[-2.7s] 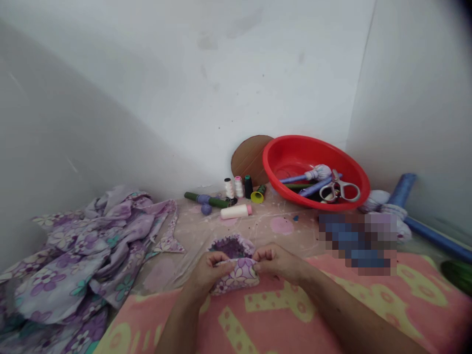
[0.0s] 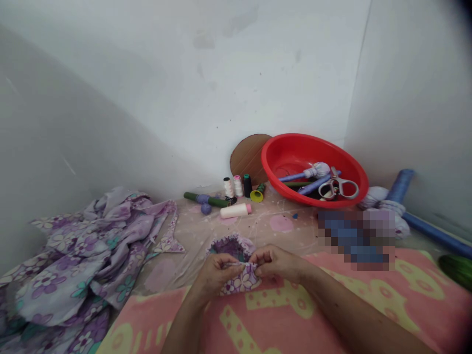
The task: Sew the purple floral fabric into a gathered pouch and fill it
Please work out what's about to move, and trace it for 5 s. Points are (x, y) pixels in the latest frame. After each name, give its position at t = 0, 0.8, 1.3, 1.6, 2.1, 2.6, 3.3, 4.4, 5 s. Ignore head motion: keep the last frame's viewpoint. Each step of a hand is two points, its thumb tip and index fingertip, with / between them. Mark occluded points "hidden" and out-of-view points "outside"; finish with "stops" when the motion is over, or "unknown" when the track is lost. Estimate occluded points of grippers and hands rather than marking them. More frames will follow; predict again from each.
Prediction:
sewing needle with thread: (247, 263) (249, 260) (249, 258) (246, 261) (249, 260) (248, 261) (247, 263) (244, 255) (320, 196)
left hand: (246, 267)/(241, 273) (237, 265)/(229, 272) (239, 266)/(232, 274) (245, 272)/(237, 283) (240, 269)/(234, 277) (240, 267)/(236, 274) (243, 269)/(236, 278) (248, 258)/(241, 267) (235, 259)/(226, 266)
right hand: (258, 276)/(251, 273) (256, 270)/(253, 270) (255, 269)/(254, 271) (255, 272)/(249, 276) (258, 272)/(251, 271) (259, 272)/(252, 272) (254, 274)/(251, 274) (249, 259)/(245, 264) (324, 197)/(322, 199)

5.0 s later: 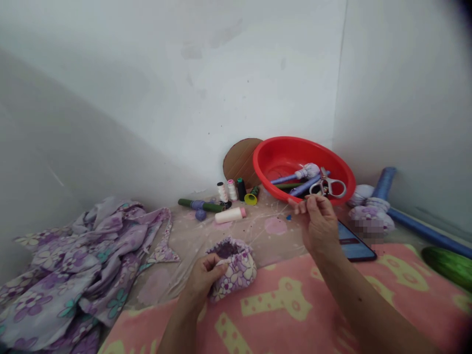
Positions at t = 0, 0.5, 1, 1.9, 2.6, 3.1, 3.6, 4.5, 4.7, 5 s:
purple floral fabric pouch: (232, 268) (232, 268) (232, 267) (229, 269) (228, 264) (226, 276) (226, 279) (222, 277) stops
sewing needle with thread: (308, 198) (332, 192) (323, 191) (244, 259) (246, 252) hidden hidden (244, 248) (242, 250) (241, 255)
left hand: (229, 265)/(220, 272) (231, 267)/(224, 275) (239, 276)/(238, 280) (226, 267)/(227, 258) (234, 274)/(216, 275) (231, 265)/(235, 255) (217, 254)/(231, 255) (234, 262)/(233, 266) (231, 260)/(232, 265) (229, 261)/(229, 268)
right hand: (311, 198)/(309, 201) (338, 194)/(331, 189) (326, 196)/(322, 191) (242, 266)/(247, 273) (245, 257)/(249, 265) (241, 262)/(246, 269) (241, 261)/(247, 267) (248, 250)/(248, 254) (248, 253)/(243, 254) (247, 257)/(239, 258)

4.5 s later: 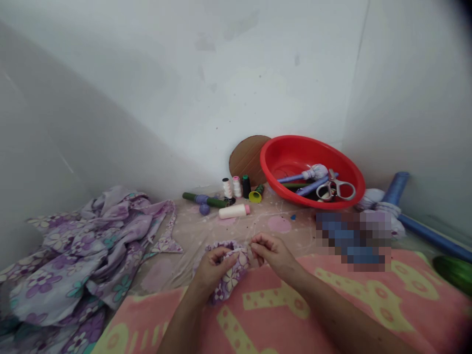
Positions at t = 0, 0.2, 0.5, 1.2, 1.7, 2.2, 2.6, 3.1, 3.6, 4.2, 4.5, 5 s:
sewing needle with thread: (249, 244) (247, 245) (245, 250) (243, 255) (243, 255) (243, 256) (249, 259) (253, 262) (252, 264) (255, 262) stops
left hand: (238, 256)/(237, 260) (235, 254)/(235, 260) (234, 255)/(233, 262) (234, 256)/(232, 260) (233, 258)/(232, 261) (240, 260)/(240, 265) (247, 268)/(248, 273) (243, 268)/(239, 274) (243, 270)/(242, 274) (239, 271)/(233, 276) stops
right hand: (253, 246)/(252, 249) (252, 248)/(247, 250) (252, 253)/(243, 253) (249, 259)/(239, 256) (250, 257)/(240, 257) (250, 257)/(239, 257) (255, 264)/(247, 264) (257, 273)/(255, 276) (257, 274)/(253, 277) (256, 269)/(256, 273) (258, 271)/(257, 274) (259, 273)/(257, 275)

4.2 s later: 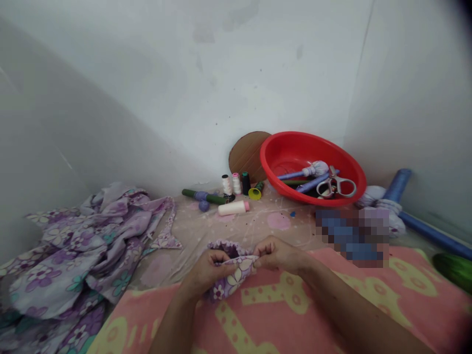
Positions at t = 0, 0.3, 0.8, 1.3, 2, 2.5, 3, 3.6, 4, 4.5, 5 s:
left hand: (238, 267)/(232, 271) (237, 269)/(232, 272) (236, 268)/(230, 273) (235, 269)/(231, 270) (245, 269)/(245, 272) (239, 268)/(239, 271) (237, 266)/(236, 269) (239, 267)/(237, 269) (242, 268)/(240, 271) (237, 268)/(231, 274) (237, 268)/(233, 274)
right hand: (255, 265)/(254, 269) (256, 267)/(255, 270) (257, 269)/(255, 271) (258, 269)/(255, 272) (255, 267)/(253, 272) (256, 269)/(252, 269) (254, 269)/(250, 269) (258, 272)/(250, 272) (253, 276)/(249, 273) (258, 272)/(251, 270) (259, 273)/(253, 272)

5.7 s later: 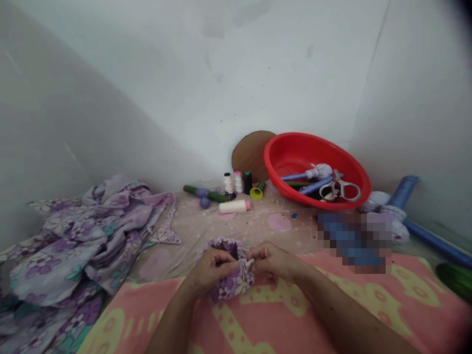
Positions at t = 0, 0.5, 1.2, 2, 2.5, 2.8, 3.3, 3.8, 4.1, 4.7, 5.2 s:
left hand: (240, 264)/(236, 276) (237, 268)/(233, 270) (238, 264)/(232, 268) (238, 264)/(235, 267) (234, 260)/(232, 266) (233, 268)/(232, 267) (234, 268)/(231, 270) (237, 273)/(239, 272) (235, 272)/(236, 271) (238, 271)/(236, 270) (238, 264)/(234, 266)
right hand: (255, 273)/(244, 271) (257, 270)/(252, 271) (257, 270)/(248, 268) (254, 273)/(247, 269) (255, 271)/(248, 267) (255, 270)/(250, 269) (255, 271)/(247, 270) (254, 273)/(243, 273) (255, 273)/(246, 271) (255, 274)/(245, 269) (246, 268)/(244, 264)

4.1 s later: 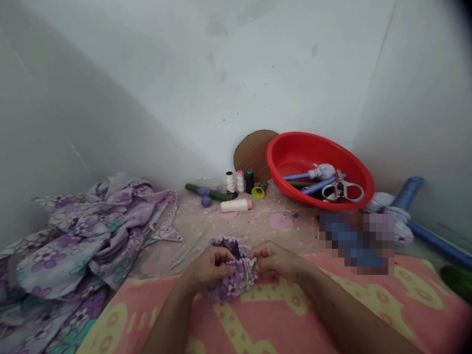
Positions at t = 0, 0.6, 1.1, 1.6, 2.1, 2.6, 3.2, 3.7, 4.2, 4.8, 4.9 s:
purple floral fabric pouch: (232, 268) (232, 268) (230, 265) (230, 263) (230, 258) (230, 256) (231, 258) (231, 260) (230, 254) stops
sewing needle with thread: (251, 260) (250, 260) (247, 255) (243, 252) (239, 248) (283, 215) (358, 195) (336, 193) (253, 243) (245, 261) (245, 263)
left hand: (236, 270)/(237, 269) (239, 269)/(238, 268) (240, 262)/(236, 264) (242, 258)/(237, 261) (241, 251)/(237, 255) (230, 251)/(231, 254) (226, 263)/(228, 264) (231, 267)/(231, 266) (227, 253)/(227, 255) (230, 268)/(227, 273) (230, 270)/(228, 273)
right hand: (257, 271)/(247, 269) (256, 272)/(247, 267) (248, 266)/(245, 263) (243, 255)/(241, 246) (245, 250)/(241, 253) (279, 216)/(277, 225) (365, 197)/(358, 200) (338, 202)/(334, 197) (255, 245)/(256, 248) (245, 268)/(252, 273) (246, 271)/(251, 276)

